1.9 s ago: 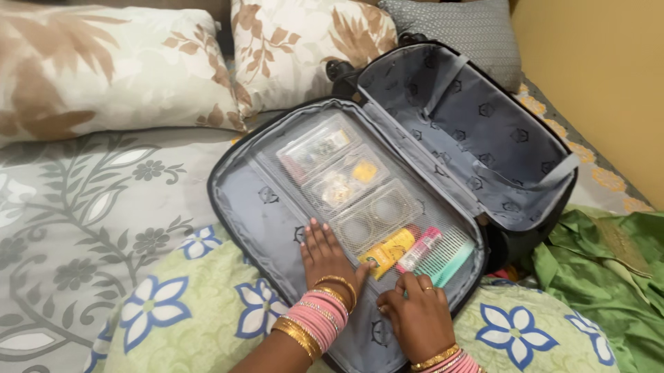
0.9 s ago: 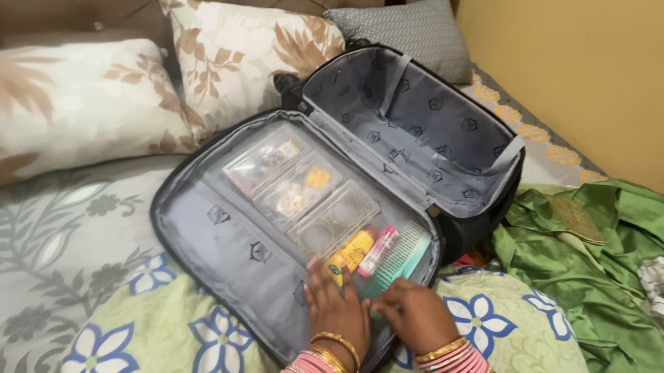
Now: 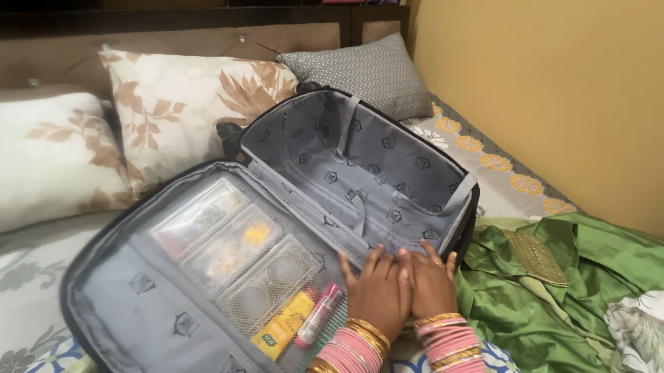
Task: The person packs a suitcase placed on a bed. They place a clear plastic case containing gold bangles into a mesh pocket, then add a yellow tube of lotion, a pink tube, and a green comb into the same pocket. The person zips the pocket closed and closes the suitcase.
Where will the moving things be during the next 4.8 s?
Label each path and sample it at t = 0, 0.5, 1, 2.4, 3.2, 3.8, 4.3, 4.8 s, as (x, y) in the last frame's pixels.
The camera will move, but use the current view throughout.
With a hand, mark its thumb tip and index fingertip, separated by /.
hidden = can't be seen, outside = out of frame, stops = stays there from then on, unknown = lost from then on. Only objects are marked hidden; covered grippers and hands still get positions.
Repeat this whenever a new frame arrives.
black suitcase: (290, 223) (301, 217) (292, 225) (298, 230) (337, 174) (359, 181) (346, 201) (352, 209)
left hand: (405, 273)/(401, 249) (404, 264)/(406, 265) (366, 284)/(362, 253) (37, 277)/(58, 253) (397, 282)/(361, 210) (400, 307)/(389, 236) (388, 300)/(396, 239) (364, 301)/(377, 239)
right hand: (404, 259)/(401, 256) (403, 256)/(405, 265) (371, 265)/(375, 258) outside/(234, 339) (444, 255)/(432, 233) (466, 236)/(454, 219) (423, 254)/(427, 246) (404, 252)/(413, 267)

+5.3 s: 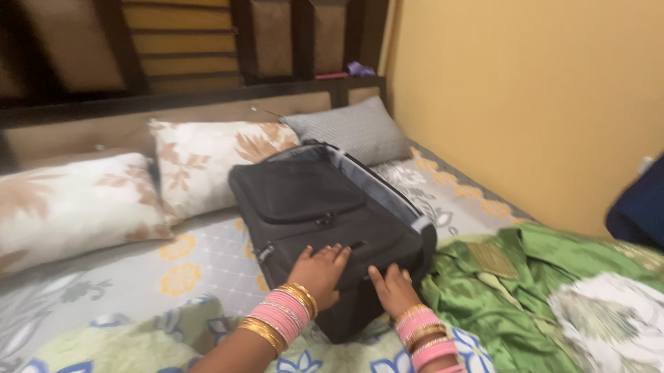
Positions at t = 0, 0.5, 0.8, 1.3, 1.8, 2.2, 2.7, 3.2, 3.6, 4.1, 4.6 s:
black suitcase: (334, 228) (333, 229) (323, 232) (280, 239) (279, 238) (283, 244) (281, 241) (280, 233) (331, 217) (365, 243) (369, 233)
left hand: (334, 294)/(346, 246) (323, 299)/(341, 251) (308, 294)/(330, 248) (232, 267)/(243, 228) (205, 249)/(195, 219) (267, 286)/(257, 234) (276, 284)/(283, 241) (239, 281)/(242, 246) (262, 284)/(269, 270) (273, 266)/(277, 262) (299, 278)/(289, 259)
right hand: (371, 270)/(388, 277) (364, 281)/(388, 286) (352, 277)/(382, 292) (269, 269)/(284, 307) (306, 264)/(307, 256) (347, 238)/(347, 235) (357, 237)/(361, 239) (366, 247)/(371, 246) (367, 248)/(372, 247) (393, 259)/(397, 256) (382, 251)/(384, 247)

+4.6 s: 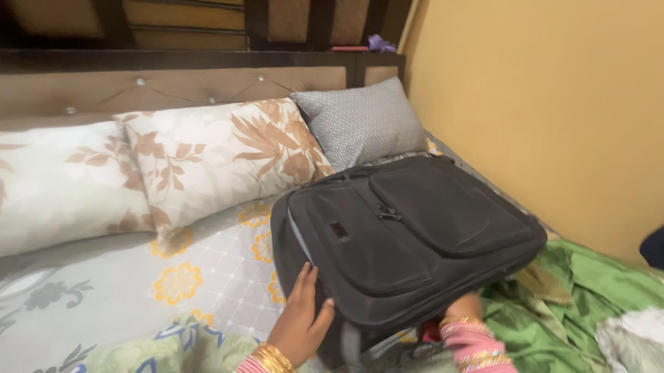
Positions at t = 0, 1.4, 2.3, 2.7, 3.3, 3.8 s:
black suitcase: (403, 247) (303, 203) stops
white pillow with brown leaf print: (223, 157) (235, 145) (255, 146) (244, 152) (236, 126) (246, 116)
left hand: (324, 300)/(312, 277) (192, 177)/(189, 167) (216, 192)/(151, 170) (182, 189)/(172, 180) (189, 192)/(150, 175) (186, 188)/(150, 165)
right hand: (418, 270)/(417, 263) (184, 123)/(202, 101) (254, 201)/(258, 195) (274, 167)/(264, 123) (246, 96)/(242, 88) (250, 118)/(256, 84)

